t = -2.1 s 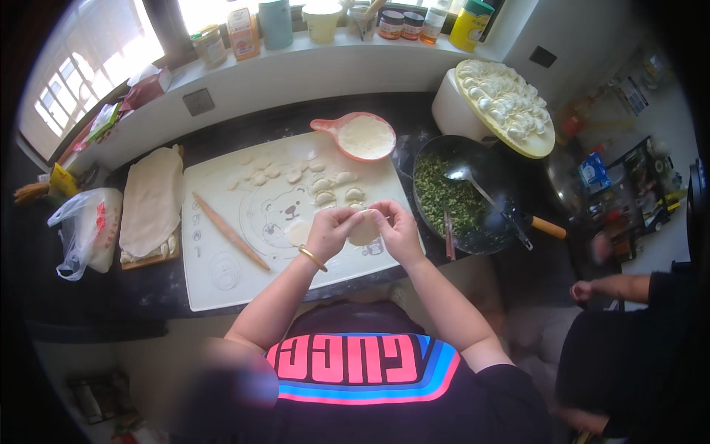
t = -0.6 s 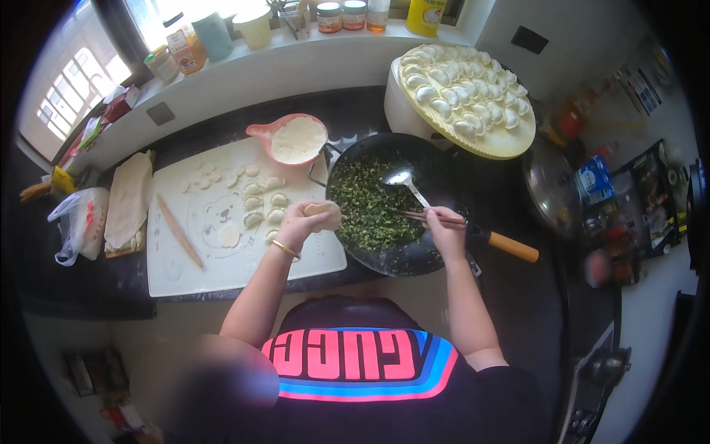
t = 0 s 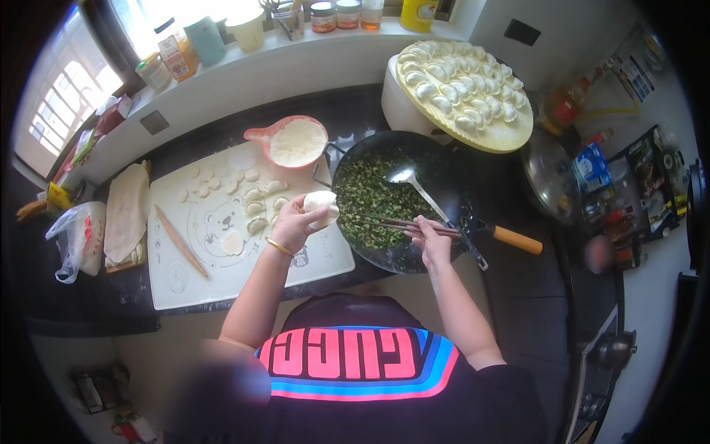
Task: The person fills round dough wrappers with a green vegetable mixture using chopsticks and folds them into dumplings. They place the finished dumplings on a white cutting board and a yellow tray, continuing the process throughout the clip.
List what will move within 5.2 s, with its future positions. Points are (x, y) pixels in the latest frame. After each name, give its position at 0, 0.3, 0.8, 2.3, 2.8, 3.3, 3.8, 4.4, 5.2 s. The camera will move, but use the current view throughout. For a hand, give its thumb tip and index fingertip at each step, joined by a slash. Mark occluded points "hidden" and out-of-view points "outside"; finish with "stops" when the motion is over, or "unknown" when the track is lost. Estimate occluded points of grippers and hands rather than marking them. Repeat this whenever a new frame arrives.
pair of brown chopsticks: (419, 228) (405, 221) (390, 214) (423, 211) (406, 206) (409, 204) (393, 228) (423, 207) (414, 203)
round dough dumpling wrapper: (321, 206) (314, 208) (312, 207) (344, 208) (323, 207) (327, 205) (352, 198) (354, 200) (354, 208)
left hand: (324, 208)/(325, 197) (315, 205)/(320, 201) (297, 194)/(314, 190) (318, 181)/(349, 190) (296, 186)/(328, 189) (302, 182)/(332, 189) (328, 172)/(358, 183) (330, 172)/(360, 184) (331, 177)/(363, 193)
right hand: (421, 217)/(418, 219) (417, 212)/(412, 216) (413, 208)/(405, 214) (453, 197)/(441, 202) (417, 197)/(412, 201) (429, 197)/(419, 202) (402, 243)/(405, 236) (446, 196)/(436, 199) (444, 186)/(433, 192)

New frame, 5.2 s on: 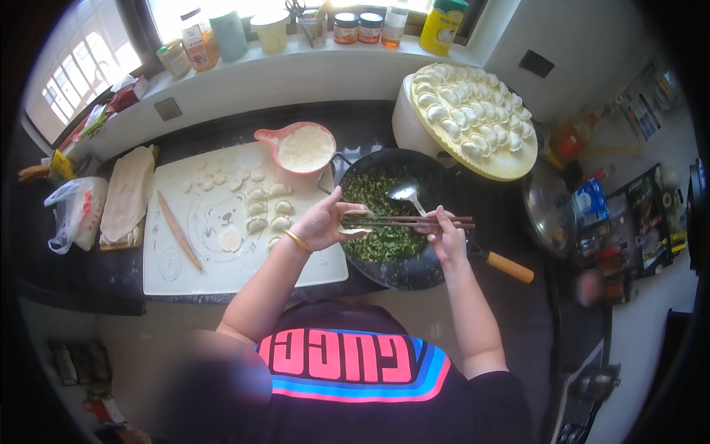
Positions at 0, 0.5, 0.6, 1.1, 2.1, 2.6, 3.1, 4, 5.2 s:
pair of brown chopsticks: (413, 221) (407, 229) (404, 229) (419, 226) (431, 229) (419, 227) (427, 216) (421, 218) (399, 275)
round dough dumpling wrapper: (354, 220) (328, 211) (327, 212) (344, 213) (330, 213) (329, 213) (351, 217) (357, 223) (368, 224)
left hand: (336, 187)/(364, 206) (306, 182)/(332, 196) (306, 184)/(333, 196) (325, 185)/(350, 199) (311, 184)/(336, 199) (311, 186)/(336, 199) (334, 186)/(358, 203) (338, 188)/(365, 208) (365, 226)/(378, 218)
right hand: (443, 208)/(433, 212) (420, 219)/(415, 223) (421, 219)/(414, 223) (437, 221)/(429, 221) (435, 216)/(430, 219) (438, 217)/(430, 222) (454, 205)/(443, 208) (450, 203)/(439, 209) (380, 236)/(384, 231)

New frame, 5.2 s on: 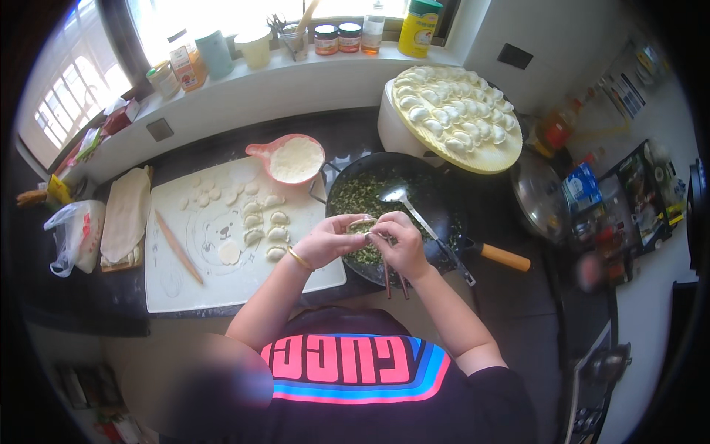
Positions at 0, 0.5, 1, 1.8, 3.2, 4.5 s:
left hand: (357, 228)/(370, 220) (367, 232)/(372, 222) (371, 233)/(371, 221) (373, 235)/(375, 220) stops
right hand: (373, 237)/(377, 231) (375, 233)/(378, 227) (383, 227)/(381, 222) (387, 234)/(391, 229) (390, 229)/(393, 221) (381, 226)/(384, 217)

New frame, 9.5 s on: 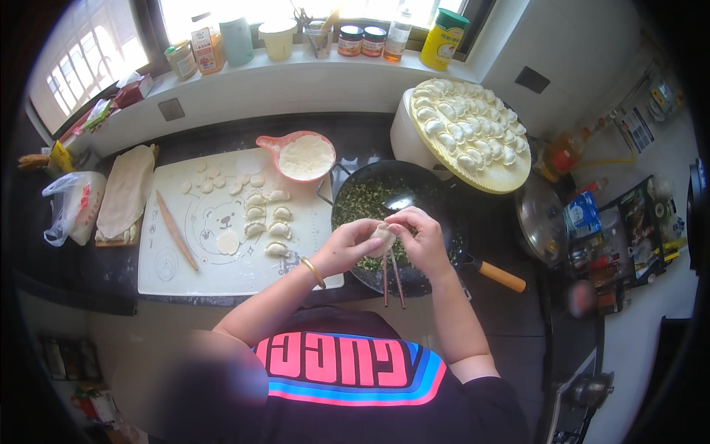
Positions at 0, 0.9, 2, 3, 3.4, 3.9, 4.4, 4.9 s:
left hand: (381, 241)/(387, 228) (381, 241)/(380, 230) (382, 242)/(384, 211) (377, 239)/(373, 202) (375, 242)/(373, 205) (373, 244)/(376, 207) (374, 247)/(377, 214) (372, 248)/(376, 217)
right hand: (393, 227)/(392, 221) (394, 222)/(391, 222) (381, 226)/(380, 223) (389, 225)/(388, 221) (378, 228)/(382, 227) (378, 229)/(380, 226) (381, 233)/(381, 231) (382, 237)/(382, 234)

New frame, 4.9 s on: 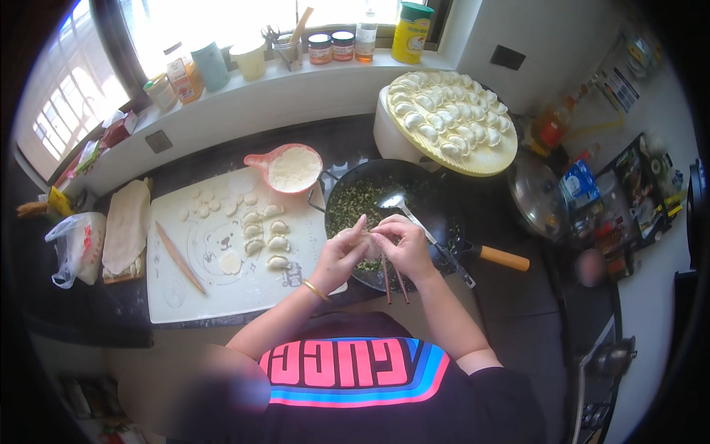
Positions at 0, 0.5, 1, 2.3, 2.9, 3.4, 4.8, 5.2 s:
round dough dumpling wrapper: (369, 244) (370, 245) (370, 245) (377, 246) (390, 256) (349, 275) (266, 266) (266, 266)
left hand: (367, 248)/(366, 218) (367, 248)/(367, 221) (368, 251)/(370, 221) (375, 254)/(377, 226) (391, 260)/(394, 238) (357, 277)/(355, 261) (245, 264)/(238, 246) (239, 267)/(233, 260)
right hand: (375, 236)/(374, 233) (374, 238)/(376, 235) (375, 236)/(376, 235) (383, 242)/(384, 240) (395, 247)/(400, 248) (359, 265)/(362, 264) (313, 274)/(322, 253) (313, 275)/(322, 254)

